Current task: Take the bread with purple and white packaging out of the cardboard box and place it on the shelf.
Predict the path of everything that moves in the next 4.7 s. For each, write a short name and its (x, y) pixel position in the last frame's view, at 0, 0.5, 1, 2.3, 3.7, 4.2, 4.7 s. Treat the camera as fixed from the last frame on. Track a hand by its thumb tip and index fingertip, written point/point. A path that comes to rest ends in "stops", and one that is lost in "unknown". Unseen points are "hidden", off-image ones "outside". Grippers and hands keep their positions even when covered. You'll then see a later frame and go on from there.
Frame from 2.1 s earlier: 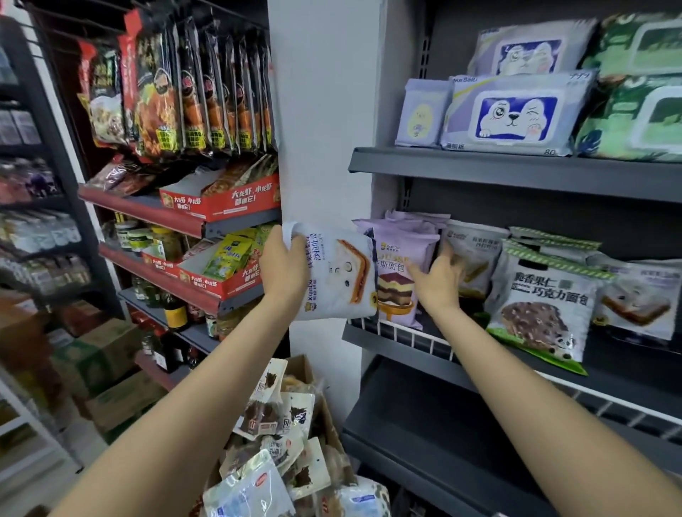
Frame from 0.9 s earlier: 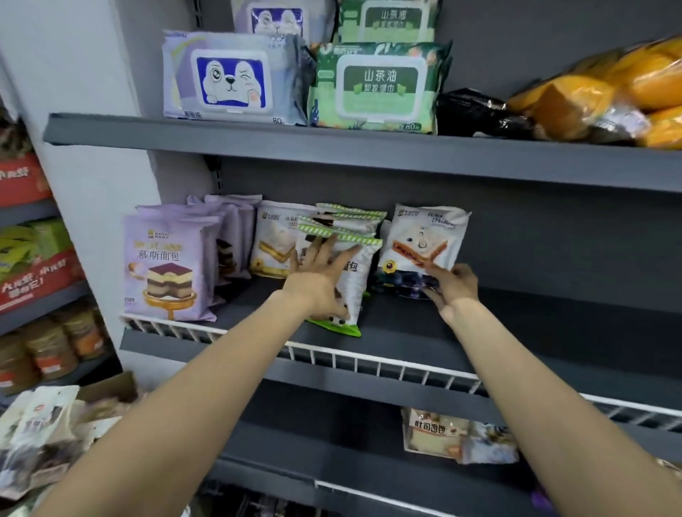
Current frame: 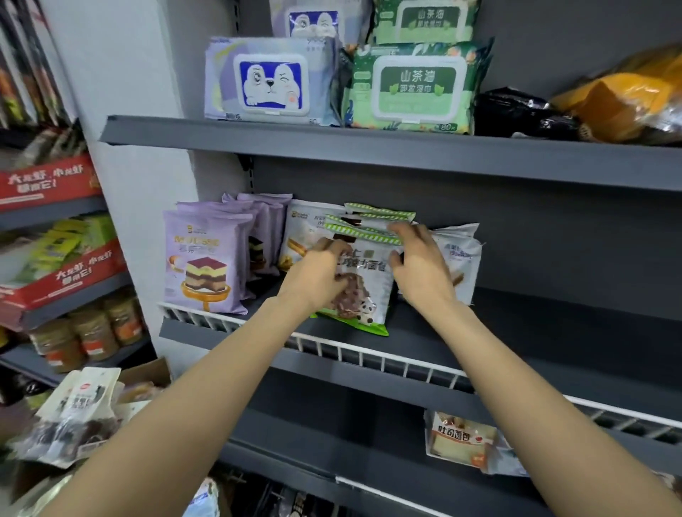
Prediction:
yellow and white toast pack: hidden hidden outside outside (407, 289) (453, 303) (438, 299)
white bread pack with yellow sandwich picture: hidden hidden outside outside (479, 290) (535, 257) (535, 257)
left hand: (344, 276)/(347, 246) (22, 407)/(28, 404) outside outside (411, 239)/(418, 234) (468, 255)/(463, 240) (404, 286)/(412, 248)
right hand: (399, 249)/(391, 221) (35, 412)/(29, 401) outside outside (449, 250)/(432, 235) (460, 287)/(461, 257) (455, 304)/(452, 256)

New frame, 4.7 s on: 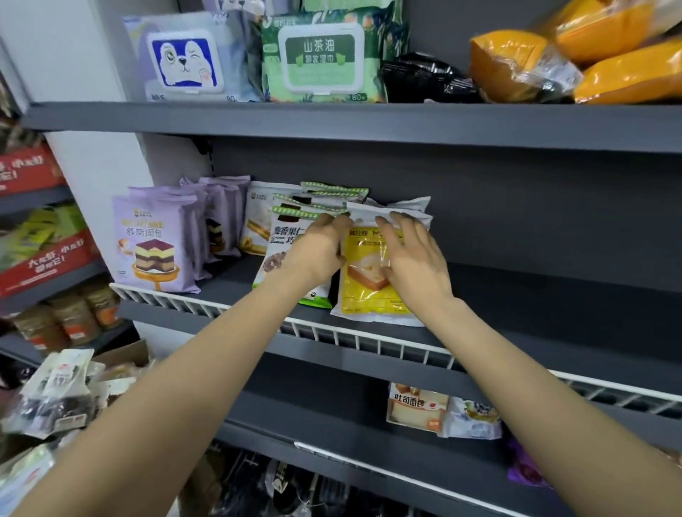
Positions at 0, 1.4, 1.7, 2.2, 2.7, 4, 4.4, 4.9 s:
yellow and white toast pack: (373, 271) hidden hidden hidden hidden (208, 222) stops
white bread pack with yellow sandwich picture: hidden outside outside outside outside (158, 240) stops
white bread pack with yellow sandwich picture: hidden outside outside outside outside (243, 219) (255, 225) (252, 222)
left hand: (340, 260)/(349, 222) outside outside outside outside (137, 201)/(144, 192) (144, 199)/(152, 194) (147, 194)/(154, 193)
right hand: (388, 275)/(385, 229) outside outside outside outside (241, 190)/(250, 186) (242, 188)/(233, 180) (214, 175)/(225, 179)

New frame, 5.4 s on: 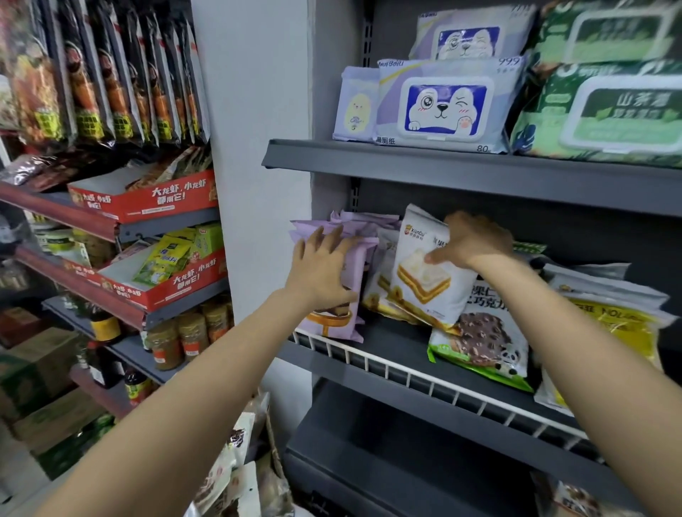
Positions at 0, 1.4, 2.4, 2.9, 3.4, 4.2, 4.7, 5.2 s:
white bread pack with yellow sandwich picture: (432, 271) (400, 277) stops
white and blue blueberry bread pack: outside outside outside outside outside outside outside (680, 461)
yellow and white toast pack: outside outside outside outside outside outside (77, 440) (627, 295)
left hand: (353, 290)/(356, 231) (74, 443)/(79, 434) outside outside outside outside (13, 510)/outside (626, 337)/(621, 377)
right hand: (422, 260)/(445, 230) (87, 431)/(83, 434) outside outside outside outside (168, 494)/(220, 454) outside

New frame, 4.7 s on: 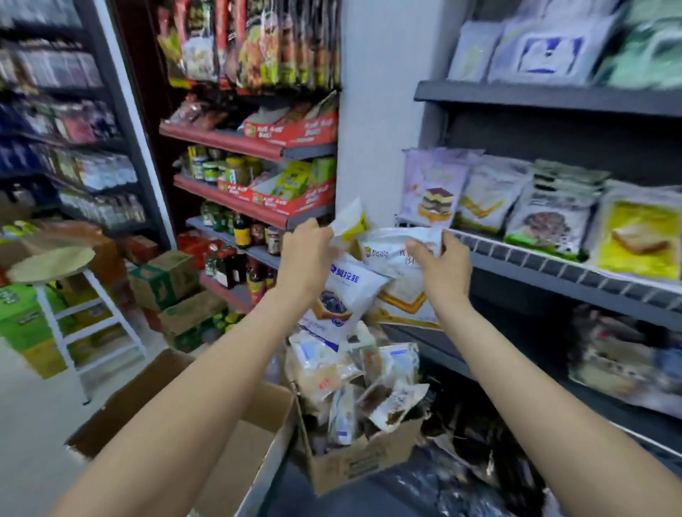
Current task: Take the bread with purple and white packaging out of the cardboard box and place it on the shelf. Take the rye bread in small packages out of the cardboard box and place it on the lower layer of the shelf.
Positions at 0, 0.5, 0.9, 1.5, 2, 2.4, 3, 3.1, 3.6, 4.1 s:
white salad toast pack with yellow trim: (403, 277) outside (669, 240) (653, 247) (653, 247) (653, 247) (653, 247) (653, 247) (653, 247) hidden
white and blue blueberry bread pack: (339, 301) (681, 243) (668, 239) (548, 217) (471, 183) (494, 206) (486, 216) (484, 215) (496, 210) (496, 210)
yellow and white toast pack: (350, 224) (649, 168) (638, 170) (544, 161) (502, 203) (492, 171) (492, 171) (492, 171) (492, 171) hidden
small rye bread packet: hidden hidden hidden hidden hidden hidden hidden hidden (379, 317) (353, 329)
left hand: (332, 244)/(325, 251) (645, 189)/(636, 204) (637, 185)/(626, 196) (540, 165)/(532, 166) (463, 133)/(451, 144) (490, 160)/(480, 167) (482, 191)/(485, 180) (479, 195)/(481, 184) (364, 279)/(363, 276) (325, 324)/(322, 326)
right hand: (406, 235)/(415, 235) outside (679, 224)/outside (548, 188)/(558, 188) (499, 195)/(521, 186) (545, 151)/(515, 170) (502, 201)/(505, 180) (504, 210)/(508, 188) (404, 282)/(402, 288) (338, 314)/(348, 323)

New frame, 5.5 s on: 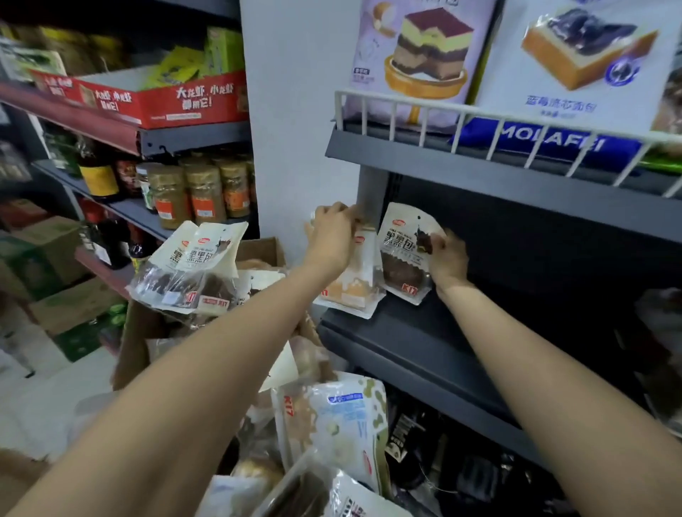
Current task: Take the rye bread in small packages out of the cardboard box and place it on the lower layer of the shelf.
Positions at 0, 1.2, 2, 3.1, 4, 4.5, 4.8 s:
light blue and white small bread packet: (352, 272) (393, 253) (389, 242) hidden hidden hidden hidden
small rye bread packet: (407, 253) (407, 212) hidden hidden hidden hidden hidden
small rye bread packet: (205, 267) (205, 267) (210, 263) (352, 238) (391, 255) (393, 256) (385, 255)
small rye bread packet: (256, 288) (256, 288) (252, 293) (432, 264) (449, 263) (473, 258) (463, 251)
left hand: (343, 223)/(362, 216) (377, 268)/(366, 240) (216, 294)/(189, 262) (351, 262)/(340, 248) (423, 275)/(375, 232) (414, 296)/(381, 257) (284, 288)/(287, 281)
right hand: (439, 235)/(431, 237) (392, 276)/(413, 255) (259, 301)/(270, 286) (465, 266)/(455, 258) (447, 278)/(479, 252) (428, 268)/(435, 230) (315, 270)/(305, 259)

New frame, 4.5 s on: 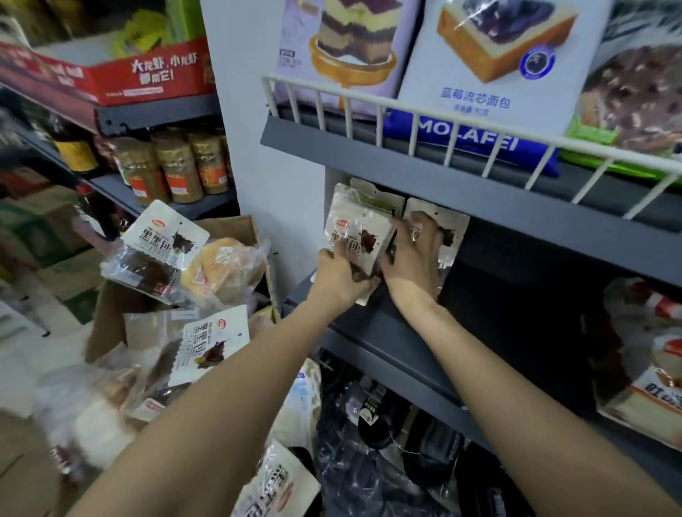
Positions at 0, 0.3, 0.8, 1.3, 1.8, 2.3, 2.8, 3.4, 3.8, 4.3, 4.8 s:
small rye bread packet: (435, 243) (427, 230) stops
small rye bread packet: (156, 252) (156, 252) (156, 244) (192, 284) (186, 247) (365, 271) (387, 286) (405, 288) (399, 294) stops
small rye bread packet: (194, 359) (194, 359) (194, 359) (194, 359) (208, 316) (439, 304) (439, 266) (431, 238) stops
light blue and white small bread packet: (300, 405) (300, 405) (300, 405) (300, 405) (300, 405) (300, 405) (300, 405) (296, 401) (293, 398) (290, 394) (278, 397)
left hand: (371, 281)/(343, 240) (241, 271)/(247, 263) (154, 267)/(104, 228) (143, 299)/(147, 260) (137, 267)/(151, 261) (333, 267)/(323, 267) (357, 279)/(357, 278) (384, 286)/(379, 279) (377, 299)/(364, 280) (257, 380)/(259, 362) outside/(267, 459)
right hand: (385, 254)/(394, 215) (267, 255)/(260, 243) (199, 292)/(212, 261) (186, 314)/(216, 301) (219, 298)/(226, 275) (463, 271)/(441, 243) (429, 217)/(425, 221) (417, 310)/(421, 233) (405, 312)/(414, 240) (289, 390)/(296, 357) (311, 430)/(295, 402)

